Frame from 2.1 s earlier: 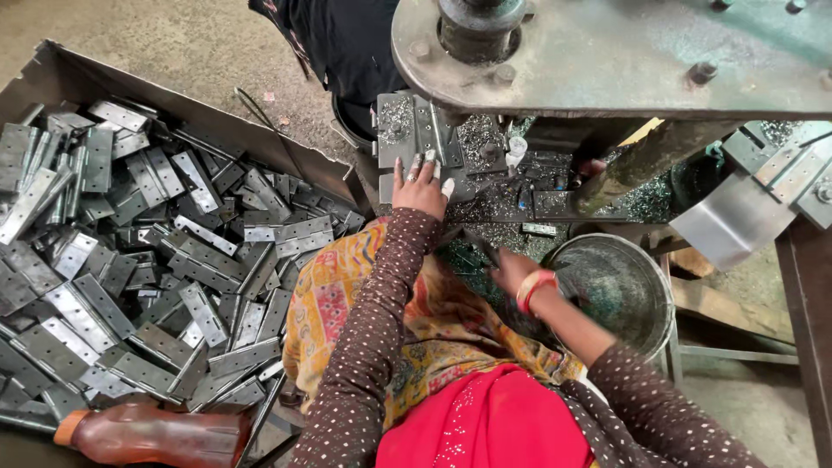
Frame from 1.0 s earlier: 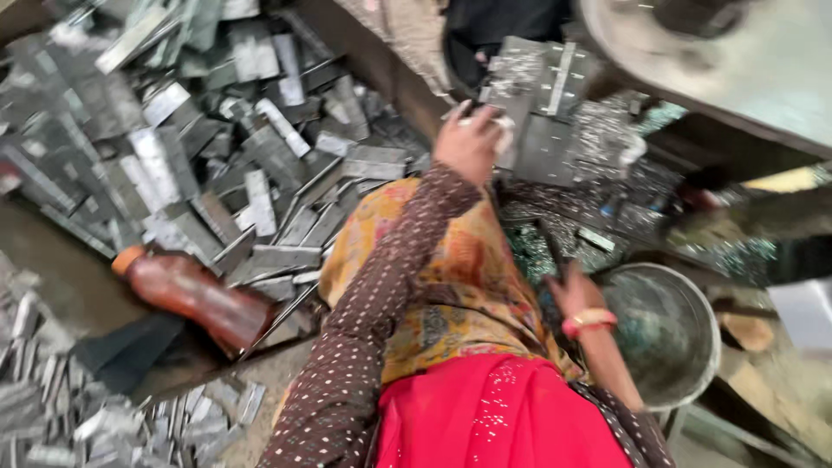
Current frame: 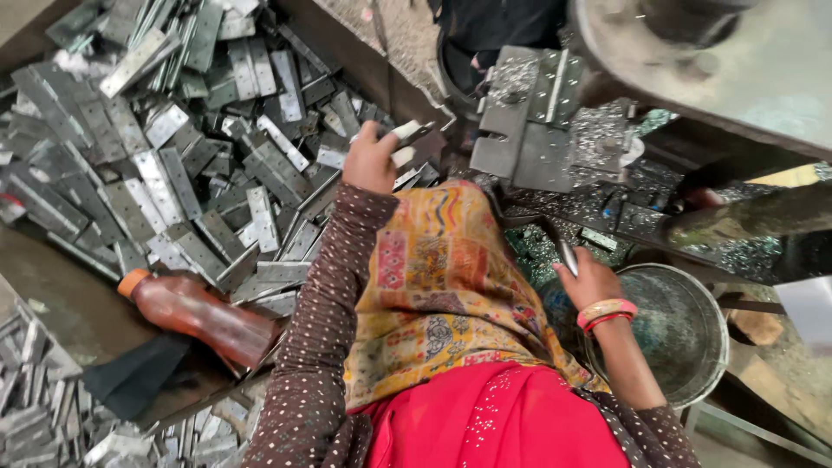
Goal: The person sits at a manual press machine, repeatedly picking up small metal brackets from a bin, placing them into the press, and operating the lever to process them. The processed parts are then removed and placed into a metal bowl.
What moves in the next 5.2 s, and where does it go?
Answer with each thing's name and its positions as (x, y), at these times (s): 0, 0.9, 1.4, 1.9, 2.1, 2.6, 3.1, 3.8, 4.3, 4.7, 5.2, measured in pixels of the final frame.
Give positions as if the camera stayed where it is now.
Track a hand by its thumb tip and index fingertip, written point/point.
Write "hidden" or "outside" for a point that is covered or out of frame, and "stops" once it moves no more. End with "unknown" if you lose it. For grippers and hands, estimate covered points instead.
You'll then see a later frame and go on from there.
metal press lever handle: (563, 250) (552, 251) (542, 256) (551, 250) (534, 263) (548, 248) (547, 247) (547, 251) (569, 257) stops
steel hinge: (419, 146) (529, 192) (535, 143) (534, 138) (532, 126) (541, 119) (539, 111) (542, 107) (563, 194) (509, 154) (536, 163)
left hand: (388, 154)/(392, 143) (523, 235)/(508, 210) (530, 176)/(520, 164) (527, 185)/(515, 179) (530, 170)/(522, 156) (532, 165)/(525, 160) (530, 162)/(522, 159) (527, 155)/(523, 156) (542, 207)/(544, 197) (528, 170)/(526, 162) (531, 204)/(520, 193)
right hand: (554, 266)/(575, 254) (540, 275)/(565, 263) (542, 280)/(557, 276) (545, 278)/(566, 272) (536, 286)/(551, 281) (543, 275)/(564, 269) (541, 279)/(563, 273) (542, 274)/(561, 270) (590, 244)/(615, 232) (584, 247)/(607, 235) (580, 250)/(599, 238)

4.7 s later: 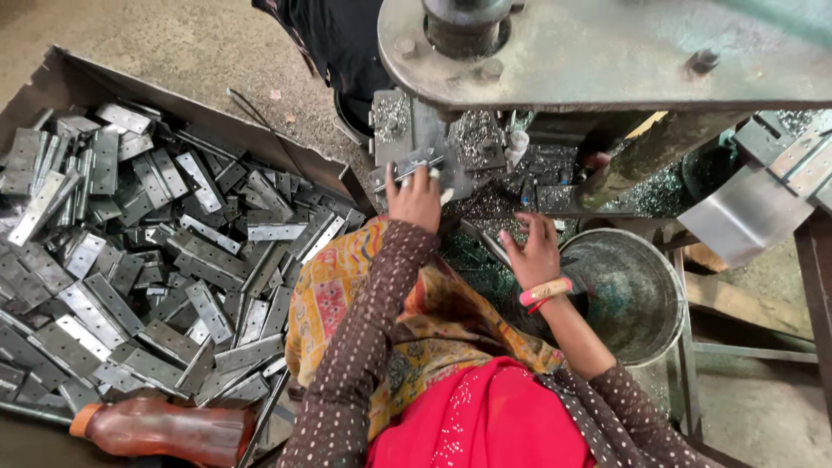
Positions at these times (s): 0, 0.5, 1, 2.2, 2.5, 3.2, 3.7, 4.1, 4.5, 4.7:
metal press lever handle: (491, 244) (491, 244) (477, 252) (478, 260) (484, 249) (493, 235) (492, 234) (488, 238) (478, 244) (477, 247)
steel hinge: (411, 169) (438, 170) (432, 154) (430, 139) (431, 135) (419, 111) stops
steel hinge: hidden hidden hidden hidden hidden hidden (255, 202) (280, 203) (433, 175) (429, 168)
left hand: (433, 178)/(430, 172) (447, 207)/(436, 200) (438, 198)/(429, 192) (440, 182)/(435, 179) (436, 181)/(436, 174) (345, 176)/(337, 159) (283, 211)/(266, 208) (271, 215)/(268, 206) (440, 214)/(444, 203) (440, 205)/(440, 194)
right hand: (503, 231)/(520, 214) (500, 234)/(514, 218) (485, 280)/(499, 262) (488, 279)/(501, 264) (486, 271)/(503, 258) (495, 258)/(513, 247) (496, 256)/(512, 241) (490, 259)/(509, 248) (483, 266)/(500, 253) (481, 269)/(499, 258)

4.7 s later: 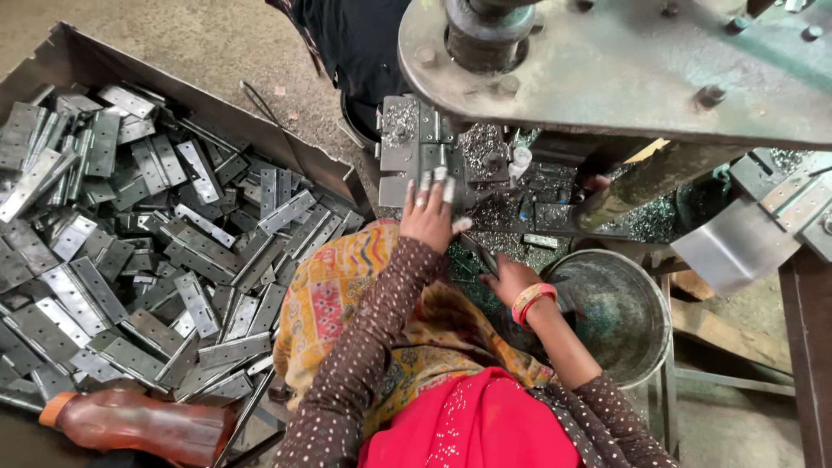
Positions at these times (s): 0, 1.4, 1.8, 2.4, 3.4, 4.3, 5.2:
steel hinge: (442, 173) (445, 148) (444, 138) (441, 129) (461, 167) (442, 169) (447, 155)
left hand: (449, 210)/(450, 199) (447, 197)/(442, 192) (450, 183)/(444, 181) (440, 162)/(436, 163) (457, 190)/(456, 175) (449, 207)/(437, 200) (446, 199)/(439, 194)
right hand: (483, 276)/(502, 267) (486, 278)/(503, 267) (485, 285)/(499, 278) (487, 283)/(498, 278) (504, 244)/(522, 229) (490, 262)/(506, 248) (491, 281)/(502, 271)

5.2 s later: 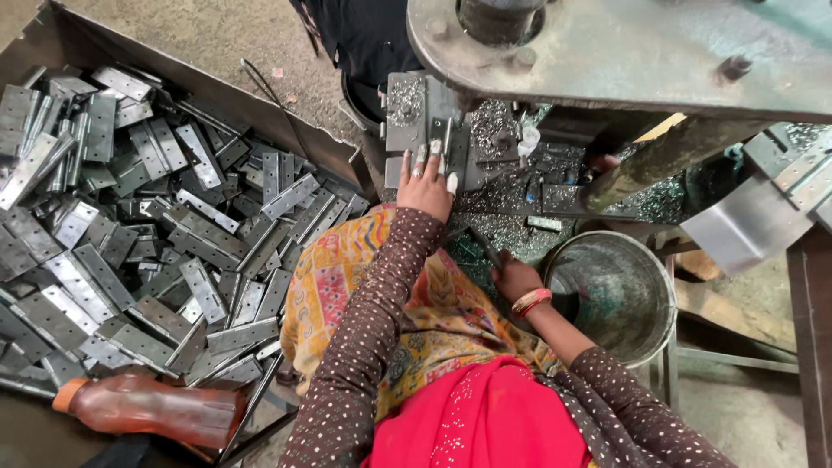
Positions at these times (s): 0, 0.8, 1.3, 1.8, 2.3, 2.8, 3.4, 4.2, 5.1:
steel hinge: (446, 144) (441, 142) (444, 115) (442, 114) (439, 103) stops
steel hinge: hidden hidden hidden hidden hidden (287, 188) (292, 176) (421, 165) (443, 148)
left hand: (444, 190)/(438, 185) (447, 195)/(439, 190) (450, 173)/(445, 172) (447, 157)/(440, 162) (319, 169)/(312, 153) (281, 197)/(276, 186) (281, 203)/(275, 191) (391, 182)/(389, 173) (447, 190)/(435, 178)
right hand: (489, 272)/(501, 261) (482, 280)/(495, 266) (487, 272)/(500, 265) (488, 276)/(501, 264) (494, 257)/(509, 243) (493, 259)/(508, 244) (491, 262)/(507, 249) (485, 262)/(503, 250) (487, 270)/(500, 259)

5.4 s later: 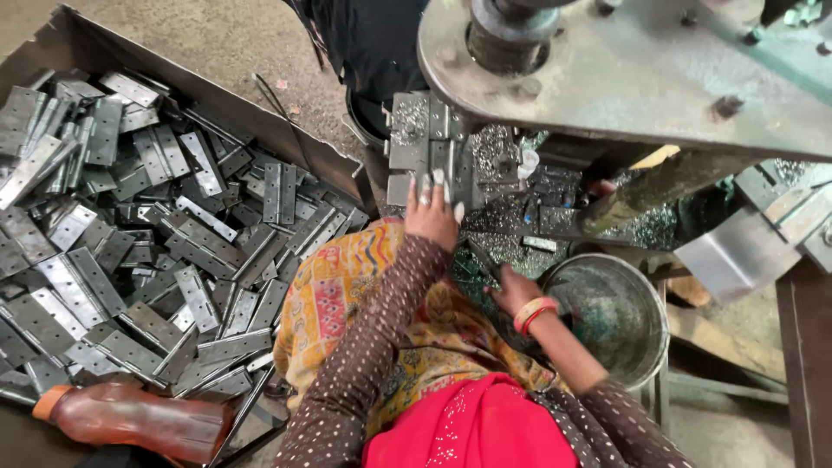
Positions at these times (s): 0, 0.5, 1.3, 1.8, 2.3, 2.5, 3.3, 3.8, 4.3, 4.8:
metal press lever handle: (486, 261) (488, 266) (485, 268) (485, 259) (506, 265) (506, 265) (506, 265) (477, 276) (484, 258) (488, 254)
steel hinge: (449, 166) (452, 148) (451, 136) (448, 120) (464, 202) (475, 212) (453, 193) (447, 174) (448, 148) (450, 151)
left hand: (454, 209)/(444, 202) (457, 188)/(445, 175) (457, 191)/(451, 190) (450, 168)/(447, 165) (465, 227)/(462, 213) (470, 232)/(471, 222) (461, 235)/(454, 210) (452, 209)/(441, 200) (453, 182)/(443, 173) (451, 198)/(443, 193)
right hand: (488, 286)/(504, 272) (490, 287)/(504, 279) (491, 288)/(505, 276) (488, 288)/(501, 279) (518, 242)/(538, 226) (523, 242)/(542, 228) (516, 245)/(527, 234) (486, 298)/(500, 281) (486, 283)/(503, 272) (486, 278)/(506, 264)

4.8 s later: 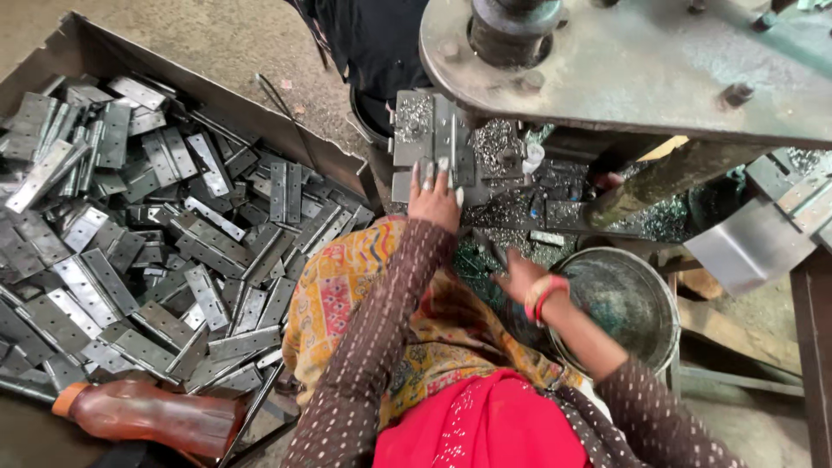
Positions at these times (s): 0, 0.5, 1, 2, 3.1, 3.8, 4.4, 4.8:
steel hinge: (452, 148) (449, 137) (443, 128) (449, 118) (449, 118) (449, 118) hidden hidden
steel hinge: hidden hidden hidden (199, 224) (454, 175) (452, 164) (452, 152) (451, 135)
left hand: (454, 195)/(446, 190) (459, 192)/(450, 185) (449, 164)/(447, 154) (221, 233)/(206, 230) (456, 211)/(445, 207) (458, 205)/(449, 204) (459, 201)/(448, 206) (462, 178)/(452, 180)

